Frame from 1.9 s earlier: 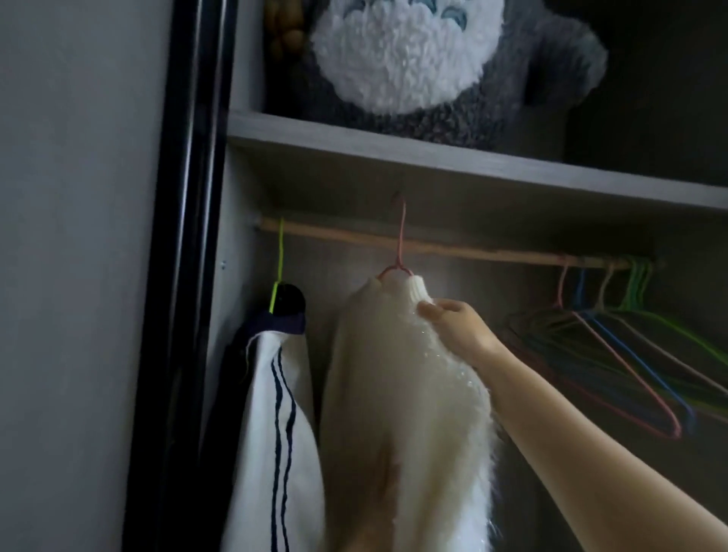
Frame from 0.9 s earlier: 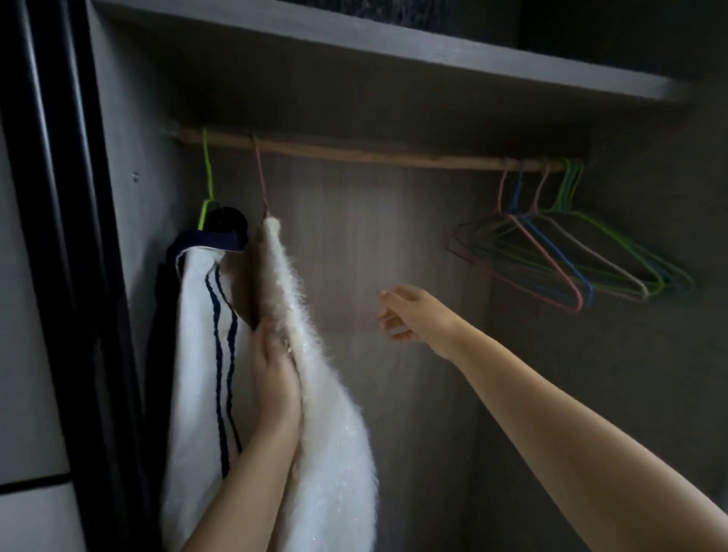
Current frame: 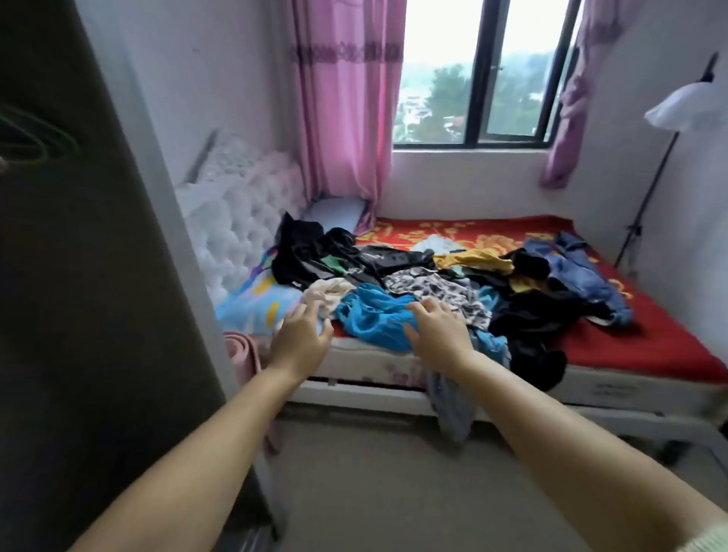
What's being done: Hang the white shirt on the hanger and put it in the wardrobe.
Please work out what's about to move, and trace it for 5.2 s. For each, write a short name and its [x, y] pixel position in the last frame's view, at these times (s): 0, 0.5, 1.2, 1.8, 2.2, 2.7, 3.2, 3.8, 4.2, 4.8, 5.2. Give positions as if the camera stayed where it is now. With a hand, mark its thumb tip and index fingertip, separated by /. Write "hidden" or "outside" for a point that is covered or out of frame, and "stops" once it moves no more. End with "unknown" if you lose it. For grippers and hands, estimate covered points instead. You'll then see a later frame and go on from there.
white shirt: hidden outside outside outside outside outside outside outside outside outside [266, 487]
left hand: [325, 320]/[320, 304] [607, 428]/[611, 403] outside unknown
right hand: [402, 318]/[406, 304] [678, 484]/[696, 464] unknown

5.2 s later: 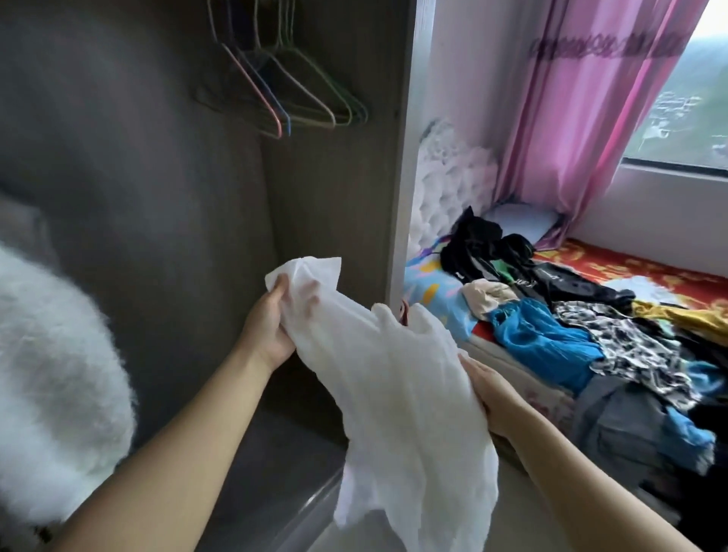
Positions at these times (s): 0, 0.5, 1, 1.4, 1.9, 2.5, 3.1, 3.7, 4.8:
white shirt: [404, 404] [382, 348] [360, 314] [383, 326] [344, 369] [339, 356] [342, 335] [252, 292] [213, 342]
pink hanger: [245, 85] [245, 85] [245, 85] [245, 85] [245, 85] [245, 85] [245, 85] [238, 88] [306, 258]
left hand: [286, 274]/[315, 277] [321, 203]/[346, 204] [353, 155]/[374, 164] [352, 369]/[350, 372] [332, 247]/[340, 250] [305, 238]/[319, 255] [288, 235]/[283, 247] [210, 200]/[203, 206] [201, 238]/[201, 248]
right hand: [455, 353]/[440, 355] [416, 298]/[404, 301] [369, 244]/[367, 243] [400, 189]/[399, 197] [374, 337]/[368, 340] [374, 247]/[367, 262] [367, 264]/[363, 260] [256, 76]/[253, 87] [296, 213]/[284, 223]

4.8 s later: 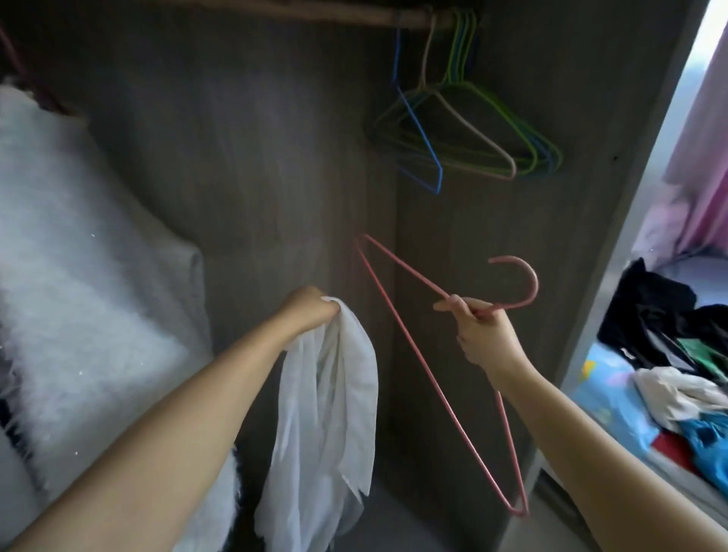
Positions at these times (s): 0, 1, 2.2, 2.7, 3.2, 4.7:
white shirt: [324, 421] outside [397, 540] [434, 525] [476, 526] [424, 454]
pink hanger: [455, 353] [587, 542] [462, 496] [445, 429] [455, 416] [363, 306]
left hand: [332, 307]/[330, 319] [526, 458]/[520, 391] [419, 420]/[429, 413] [426, 387]/[400, 407] [441, 390]/[413, 415] [289, 305]/[265, 290]
right hand: [453, 295]/[435, 306] [535, 451]/[555, 496] [507, 469]/[508, 479] [603, 428]/[606, 447] [561, 404]/[561, 425] [507, 315]/[494, 316]

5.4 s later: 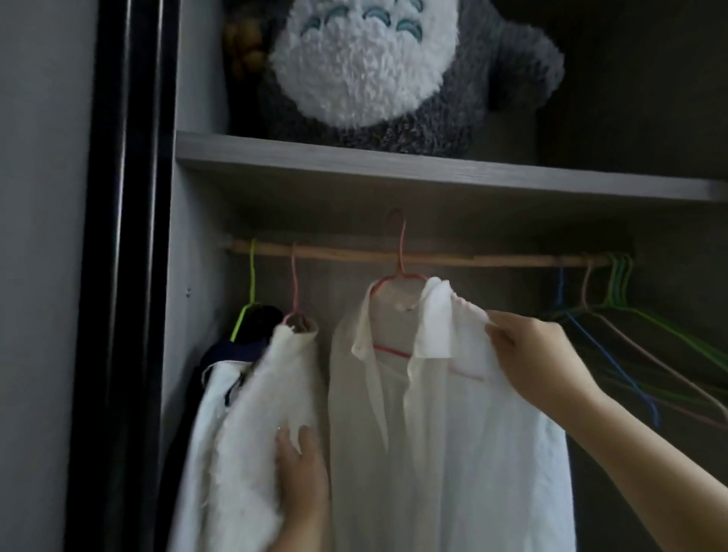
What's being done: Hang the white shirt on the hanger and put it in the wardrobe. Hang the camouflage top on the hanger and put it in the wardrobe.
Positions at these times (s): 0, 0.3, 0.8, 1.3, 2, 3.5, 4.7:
white shirt: [444, 427] [396, 430] [382, 496] outside stops
pink hanger: [404, 313] [353, 310] [355, 320] hidden hidden hidden hidden
left hand: [304, 427]/[286, 415] [298, 424]/[288, 415] [335, 460]/[316, 436] outside unknown
right hand: [490, 323]/[470, 329] [416, 326]/[401, 326] [399, 390]/[414, 368] outside unknown

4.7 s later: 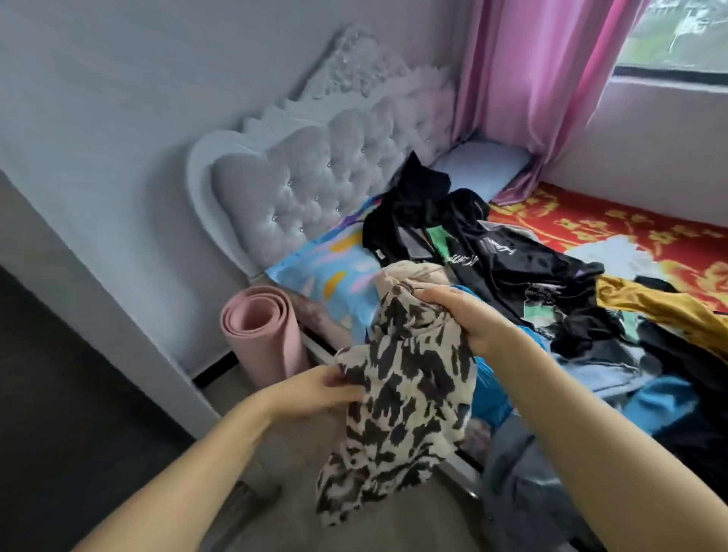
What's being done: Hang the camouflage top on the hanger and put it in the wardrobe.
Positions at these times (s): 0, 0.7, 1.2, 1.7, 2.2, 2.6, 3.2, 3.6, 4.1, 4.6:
camouflage top: [400, 393] [245, 413] [118, 478] [148, 515] [93, 500] outside outside outside hidden outside
left hand: [371, 387]/[375, 378] [217, 325]/[211, 326] [139, 252]/[150, 275] [28, 301]/[87, 296] [82, 384]/[99, 380] outside outside outside outside outside
right hand: [412, 293]/[398, 292] [305, 223]/[296, 240] [171, 256]/[203, 205] [122, 210]/[118, 243] [66, 231]/[70, 182] [62, 308]/[71, 196] outside outside outside outside

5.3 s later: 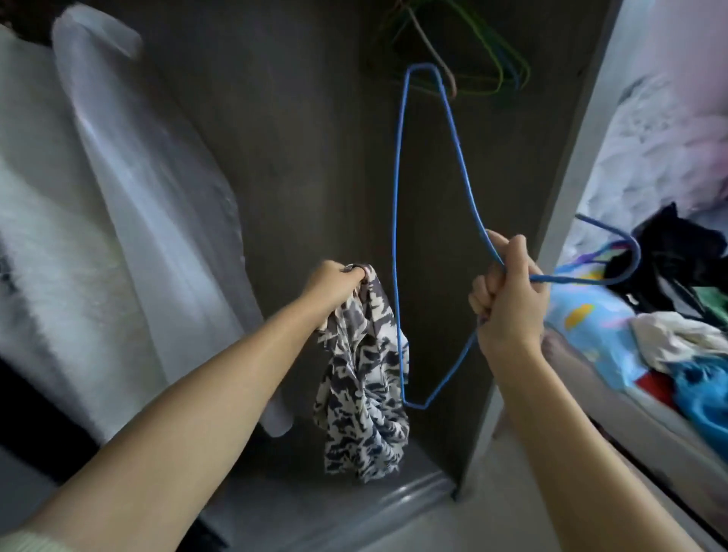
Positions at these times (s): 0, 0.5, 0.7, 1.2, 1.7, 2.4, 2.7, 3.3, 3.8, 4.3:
camouflage top: [364, 376] [421, 426] [445, 423] [501, 456] [511, 441] [504, 441] [481, 430] [490, 406] [459, 328] [335, 245]
blue hanger: [449, 256] [452, 303] [456, 339] [503, 370] [486, 329] [477, 313] [461, 308] [473, 263] [387, 209] [286, 141]
left hand: [365, 269]/[355, 289] [408, 262]/[412, 285] [377, 255]/[388, 282] [464, 344]/[470, 343] [453, 320]/[426, 336] [437, 303]/[414, 322] [423, 289]/[416, 300] [391, 273]/[379, 279] [291, 233]/[293, 236] [214, 168]/[224, 173]
right hand: [510, 235]/[481, 232] [515, 306]/[521, 357] [512, 327]/[527, 379] [480, 337]/[500, 373] [585, 324]/[590, 334] [568, 297]/[557, 292] [617, 311]/[633, 325] [592, 267]/[613, 284] [520, 182]/[499, 189] [370, 110]/[377, 114]

